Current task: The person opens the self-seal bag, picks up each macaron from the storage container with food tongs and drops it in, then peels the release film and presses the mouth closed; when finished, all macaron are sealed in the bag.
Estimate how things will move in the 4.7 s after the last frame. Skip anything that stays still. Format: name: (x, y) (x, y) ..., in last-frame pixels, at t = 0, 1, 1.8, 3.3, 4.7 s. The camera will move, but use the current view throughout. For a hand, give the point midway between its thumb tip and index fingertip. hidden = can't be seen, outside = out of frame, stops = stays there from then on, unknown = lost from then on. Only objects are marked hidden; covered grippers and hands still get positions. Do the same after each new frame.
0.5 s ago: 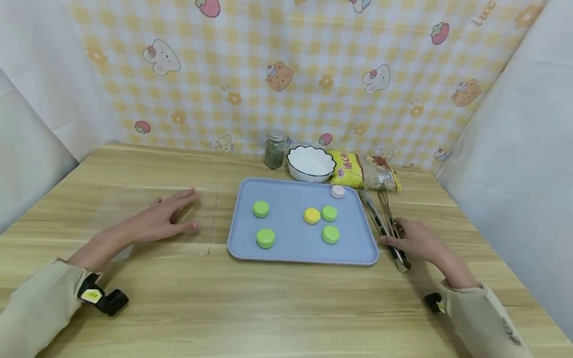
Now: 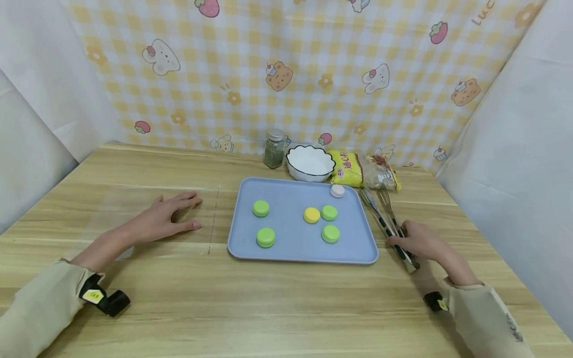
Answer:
metal food tongs: (389, 228) (394, 194) (377, 194) stops
right hand: (395, 242) (414, 207) (398, 203) stops

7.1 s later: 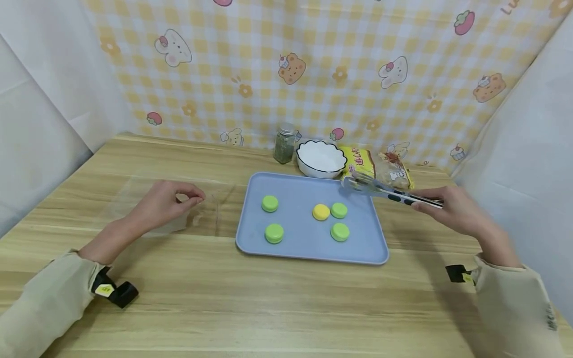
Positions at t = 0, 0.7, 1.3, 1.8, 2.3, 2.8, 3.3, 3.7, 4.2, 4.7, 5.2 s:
metal food tongs: (390, 192) (323, 196) (266, 201) (262, 196) (258, 204) (269, 193) (261, 199) (258, 202) (255, 209) (262, 198) (257, 199)
pink macaron: (348, 183) (277, 188) (221, 199) (219, 192) (216, 198) (225, 189) (217, 195) (216, 197) (217, 204) (220, 193) (214, 193)
right hand: (409, 200) (344, 203) (286, 208) (281, 203) (275, 210) (288, 201) (280, 204) (277, 208) (271, 216) (281, 206) (279, 209)

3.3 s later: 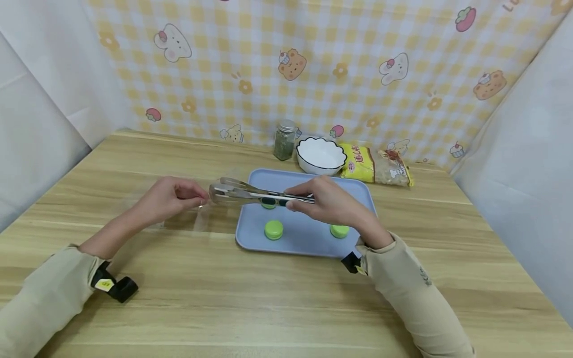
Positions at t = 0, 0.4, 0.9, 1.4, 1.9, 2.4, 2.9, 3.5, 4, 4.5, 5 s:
metal food tongs: (261, 196) (258, 198) (254, 206) (262, 194) (257, 196) (254, 201) (251, 205) (256, 203) (255, 207) (254, 208) (268, 195)
clear self-seal bag: (172, 203) (172, 202) (174, 201) (173, 202) (172, 201) (170, 199) (167, 202) (170, 200) (171, 200) (155, 182) (168, 196)
pink macaron: (217, 192) (215, 194) (217, 201) (220, 189) (214, 189) (208, 201) (206, 205) (215, 200) (219, 202) (219, 203) (226, 189)
left hand: (202, 203) (200, 200) (200, 198) (200, 199) (198, 199) (197, 198) (198, 201) (197, 204) (199, 204) (174, 177) (190, 198)
right hand: (280, 201) (277, 205) (271, 212) (281, 203) (279, 206) (279, 208) (275, 212) (278, 211) (274, 215) (270, 219) (288, 206)

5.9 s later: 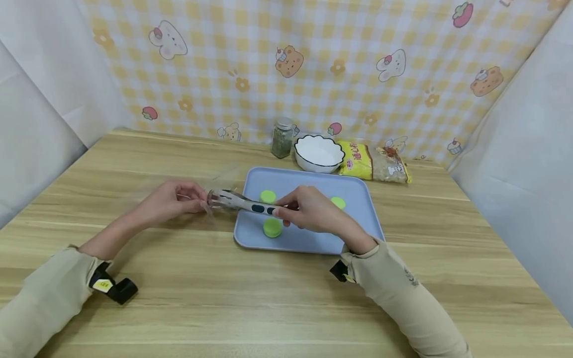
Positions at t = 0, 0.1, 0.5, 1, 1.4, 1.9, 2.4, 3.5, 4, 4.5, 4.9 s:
metal food tongs: (251, 205) (249, 204) (251, 206) (254, 203) (251, 206) (240, 207) (237, 204) (229, 207) (227, 210) (243, 205) (310, 197)
clear self-seal bag: (174, 197) (174, 198) (166, 186) (177, 193) (181, 197) (185, 192) (180, 180) (173, 187) (177, 186) (184, 193) (182, 201)
pink macaron: (215, 200) (213, 199) (216, 201) (217, 198) (213, 200) (202, 204) (202, 201) (193, 206) (193, 209) (199, 218) (199, 218)
left hand: (200, 204) (199, 204) (183, 177) (192, 191) (199, 194) (198, 187) (193, 179) (200, 188) (196, 183) stops
right hand: (269, 213) (268, 215) (265, 216) (269, 210) (266, 213) (255, 212) (251, 210) (244, 213) (242, 215) (262, 210) (334, 202)

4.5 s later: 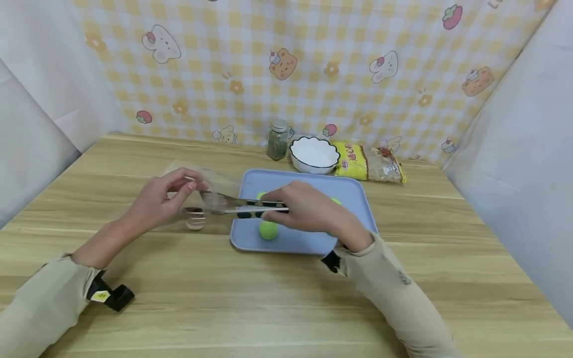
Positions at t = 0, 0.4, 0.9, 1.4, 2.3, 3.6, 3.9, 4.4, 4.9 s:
metal food tongs: (238, 207) (305, 198) (366, 194) (375, 204) (381, 190) (231, 204) (223, 203) (216, 205) (223, 200)
green macaron: (336, 202) (336, 202) (336, 202) (336, 202) (332, 184) (185, 205) (179, 206) (167, 211) (172, 207)
right hand: (257, 211) (329, 203) (391, 198) (398, 207) (408, 195) (252, 207) (240, 206) (232, 208) (242, 207)

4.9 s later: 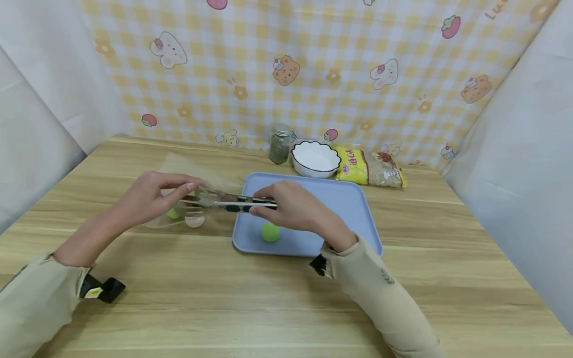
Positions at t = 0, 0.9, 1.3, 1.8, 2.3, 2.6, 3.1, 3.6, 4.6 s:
metal food tongs: (227, 202) (352, 203) (355, 207) (355, 205) (340, 204) (325, 203) (296, 205) (256, 202) (221, 192)
yellow macaron: (317, 210) (317, 210) (317, 210) (318, 205) (297, 203) (280, 203) (249, 204) (217, 203) hidden
right hand: (246, 209) (374, 206) (374, 210) (375, 209) (361, 208) (348, 207) (317, 206) (273, 203) (232, 195)

